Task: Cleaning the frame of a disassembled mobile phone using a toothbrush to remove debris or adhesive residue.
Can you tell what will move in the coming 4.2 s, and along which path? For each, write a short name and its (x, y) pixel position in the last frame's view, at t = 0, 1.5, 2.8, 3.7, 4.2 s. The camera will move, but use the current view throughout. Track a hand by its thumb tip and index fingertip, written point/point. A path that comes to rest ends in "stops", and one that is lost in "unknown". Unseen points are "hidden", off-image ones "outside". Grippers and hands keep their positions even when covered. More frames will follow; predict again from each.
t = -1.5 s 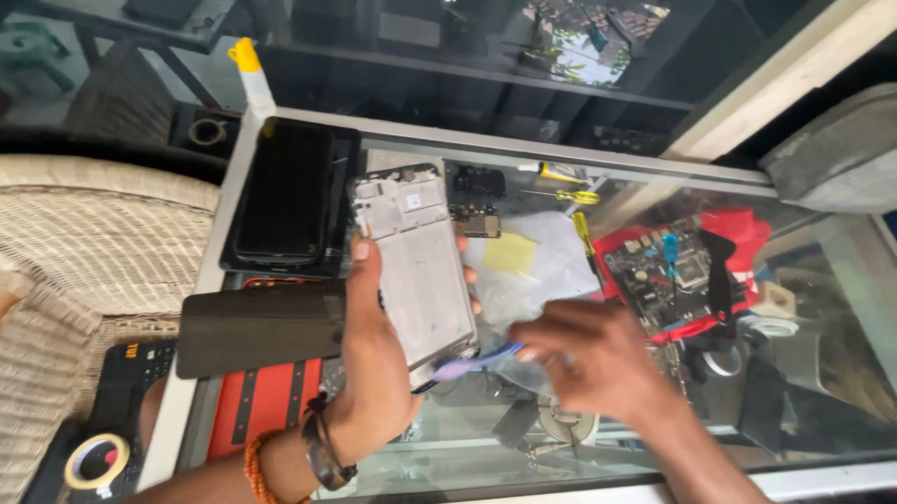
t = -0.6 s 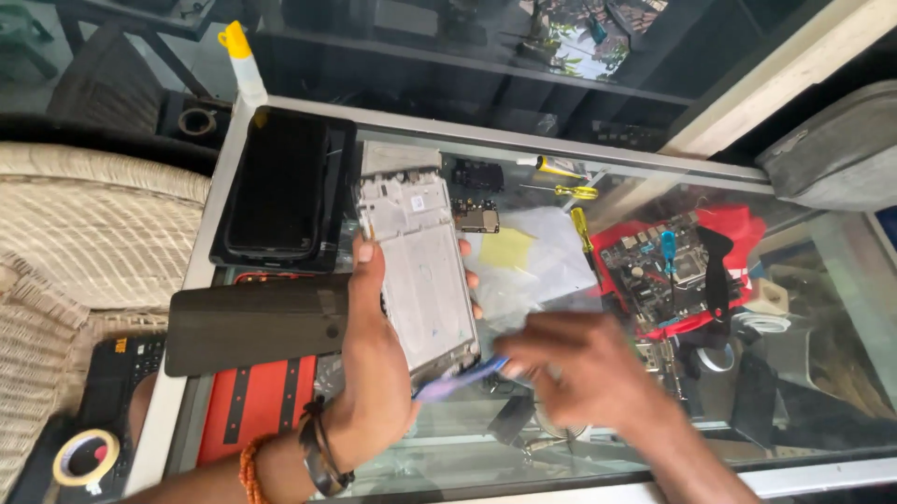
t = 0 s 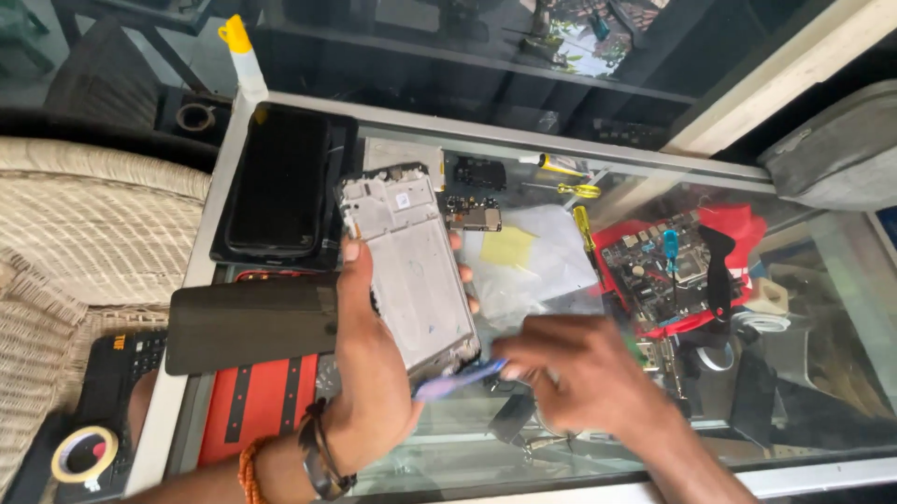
blue toothbrush: (500, 365) (500, 364) (542, 331) (529, 343) (541, 329)
left hand: (344, 246)/(438, 227) (351, 252)/(456, 243) (339, 243)/(428, 212) (352, 247)/(443, 217) (347, 252)/(440, 222)
right hand: (546, 359)/(499, 372) (564, 366)/(505, 377) (592, 331)/(539, 337) (573, 340)/(523, 348) (582, 325)/(539, 339)

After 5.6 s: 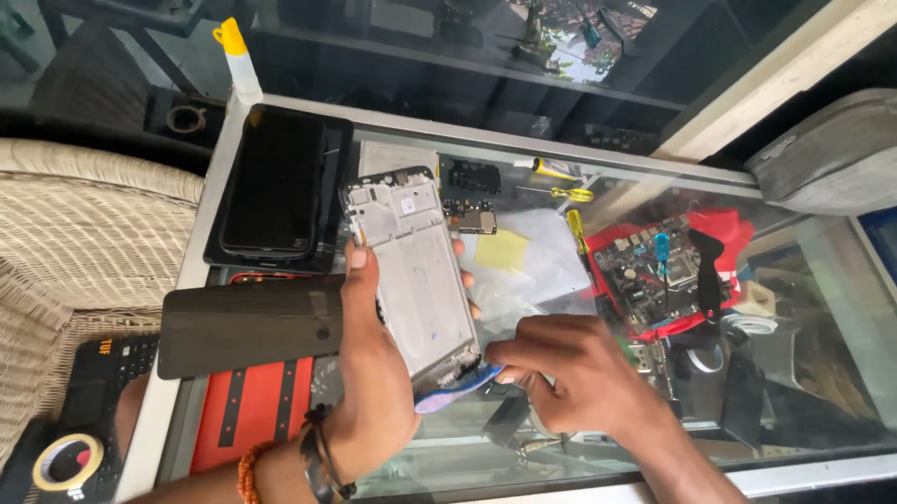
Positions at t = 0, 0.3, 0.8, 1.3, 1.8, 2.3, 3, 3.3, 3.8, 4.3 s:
blue toothbrush: (499, 368) (497, 370) (534, 335) (508, 350) (498, 365) (532, 334) (514, 345) (557, 319) (518, 339) (528, 322)
left hand: (349, 255)/(451, 245) (340, 255)/(443, 237) (344, 250)/(440, 229) (344, 256)/(436, 230) (344, 255)/(445, 241) (334, 248)/(419, 214) (351, 252)/(432, 226) (340, 250)/(433, 217) (352, 249)/(433, 218) (367, 251)/(416, 216)
right hand: (542, 362)/(497, 370) (540, 366)/(494, 371) (561, 327)/(530, 347) (548, 347)/(506, 358) (547, 365)/(497, 370) (574, 340)/(522, 341) (550, 339)/(510, 349) (562, 316)/(545, 309) (518, 344)/(507, 325) (533, 330)/(518, 305)

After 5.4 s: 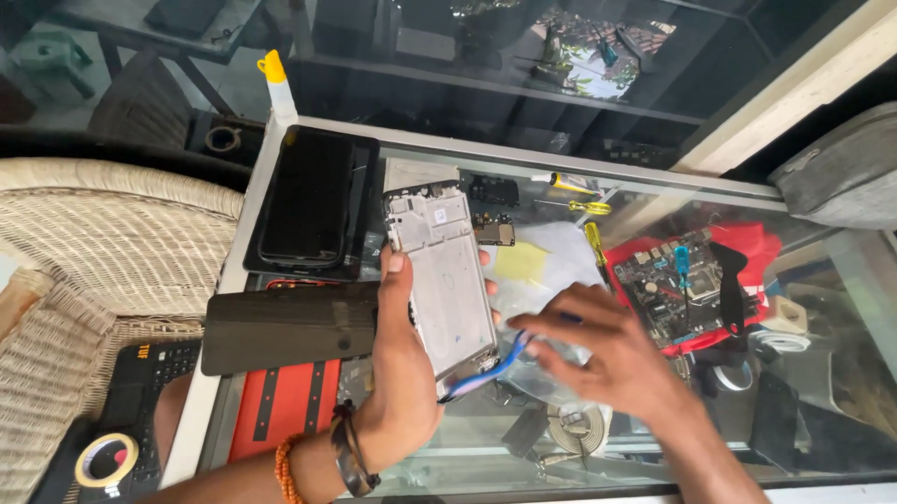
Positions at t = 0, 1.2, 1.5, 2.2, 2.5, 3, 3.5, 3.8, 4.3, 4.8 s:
silver phone frame: (443, 287) (531, 330) (513, 324) (520, 341) (520, 338) (502, 308) (493, 293) (489, 292) (474, 280) (470, 282)
blue toothbrush: (524, 337) (601, 267) (640, 256) (605, 269) (612, 266) (599, 299) (522, 364) (538, 343) (529, 367) (573, 334)
left hand: (388, 260)/(465, 239) (576, 381)/(535, 249) (502, 318)/(541, 276) (514, 295)/(533, 250) (511, 293)/(536, 248) (478, 269)/(496, 227) (462, 266)/(482, 212) (456, 264)/(483, 210) (431, 247)/(458, 197) (434, 245)/(452, 198)
right hand: (526, 350)/(510, 330) (565, 332)/(562, 315) (635, 277)/(594, 275) (612, 278)/(603, 264) (618, 274)/(611, 256) (618, 308)/(594, 310) (530, 369)/(524, 363) (558, 343)/(545, 338) (535, 376)/(529, 373) (584, 338)/(571, 330)

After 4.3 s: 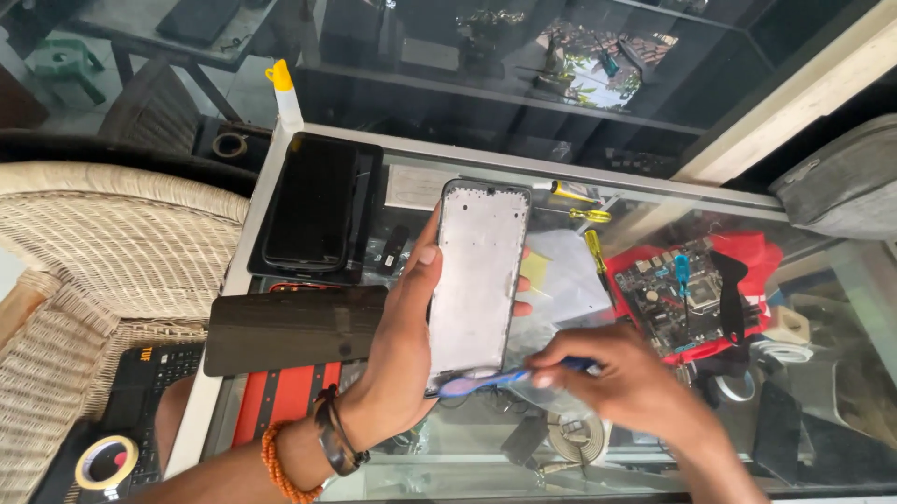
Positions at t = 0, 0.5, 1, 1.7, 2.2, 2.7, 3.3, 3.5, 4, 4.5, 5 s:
silver phone frame: (476, 284) (473, 286) (489, 300) (522, 314) (519, 315) (516, 309) (521, 324) (529, 334) (524, 330) (520, 321) (527, 359)
blue toothbrush: (530, 372) (574, 340) (606, 265) (592, 309) (616, 289) (546, 334) (628, 282) (667, 266) (597, 308) (577, 331) (625, 285)
left hand: (435, 250)/(462, 203) (438, 249)/(456, 204) (463, 263)/(484, 216) (510, 286)/(535, 240) (509, 280)/(540, 242) (503, 280)/(529, 239) (515, 295)/(549, 255) (524, 305)/(559, 267) (522, 296)/(549, 266) (505, 285)/(542, 265) (527, 311)/(571, 299)
right hand: (536, 381)/(530, 378) (585, 344)/(572, 336) (617, 271)/(615, 257) (611, 302)/(603, 309) (648, 280)/(629, 280) (561, 315)/(554, 330) (655, 270)/(641, 273) (692, 254)/(684, 253) (611, 295)/(604, 303) (594, 314)/(588, 323) (652, 272)/(646, 282)

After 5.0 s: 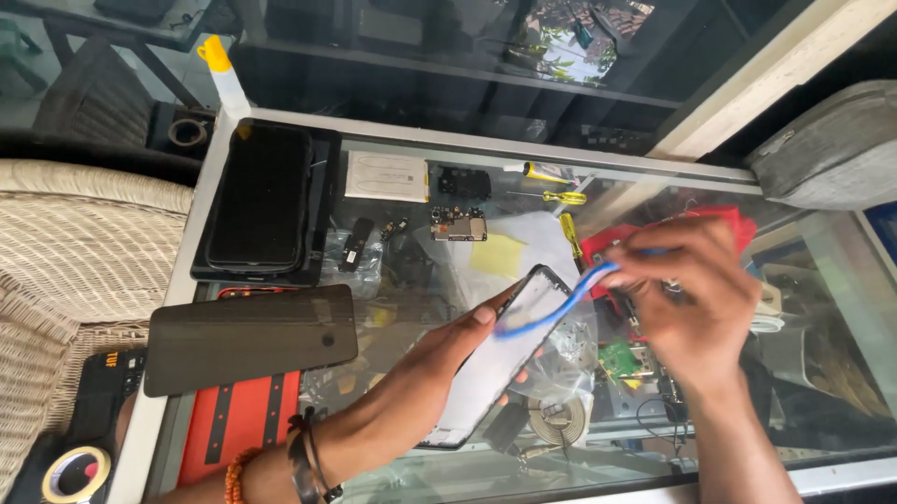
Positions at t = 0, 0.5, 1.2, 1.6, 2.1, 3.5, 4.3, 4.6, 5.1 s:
silver phone frame: (493, 357) (494, 356) (495, 356) (501, 358) (488, 336) (420, 278) (415, 277) (417, 268) (390, 254)
blue toothbrush: (594, 273) (624, 255) (617, 252) (634, 248) (612, 244) (491, 330) (504, 343) (519, 330) (588, 325)
left hand: (490, 308)/(539, 290) (493, 313)/(533, 289) (489, 313)/(524, 290) (493, 319)/(532, 295) (471, 299)/(515, 264) (359, 244)/(453, 222) (345, 244)/(467, 235) (351, 240)/(461, 227) (331, 237)/(401, 182)
right hand: (621, 258)/(615, 270) (648, 241)/(649, 245) (633, 241)/(643, 242) (653, 233)/(660, 242) (633, 244)/(633, 234) (503, 340)/(499, 325) (507, 348)/(508, 348) (519, 336)/(517, 332) (586, 344)/(579, 351)

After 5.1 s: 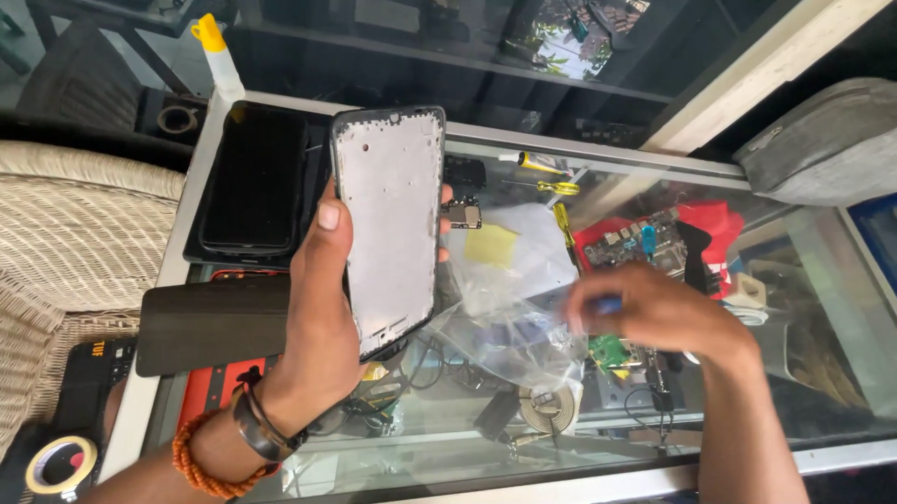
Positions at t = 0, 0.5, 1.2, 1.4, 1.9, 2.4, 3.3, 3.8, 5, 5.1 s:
silver phone frame: (390, 231) (393, 233) (379, 224) (386, 226) (404, 239) (394, 229) (532, 354) (538, 294) (524, 284) (523, 286)
blue toothbrush: (582, 311) (575, 291) (538, 273) (538, 365) (503, 320) (583, 260) (638, 221) (664, 215) (645, 210) (639, 209)
phone display panel: (235, 325) (235, 325) (235, 325) (235, 325) (235, 325) (235, 325) (235, 325) (257, 324) (115, 411) (101, 432)
left hand: (332, 208)/(400, 161) (339, 210)/(409, 165) (318, 203)/(393, 155) (326, 200)/(397, 152) (349, 208)/(414, 168) (346, 192)/(394, 147) (507, 376)/(504, 299) (207, 389)/(235, 283) outside/(108, 400) outside/(125, 432)
right hand: (579, 329)/(573, 336) (589, 303)/(579, 304) (546, 292)/(532, 281) (552, 360)/(538, 358) (515, 326)/(505, 321) (596, 276)/(588, 267) (575, 276)/(610, 275) (612, 230)/(636, 243) (591, 228)/(620, 243) (588, 229)/(616, 244)

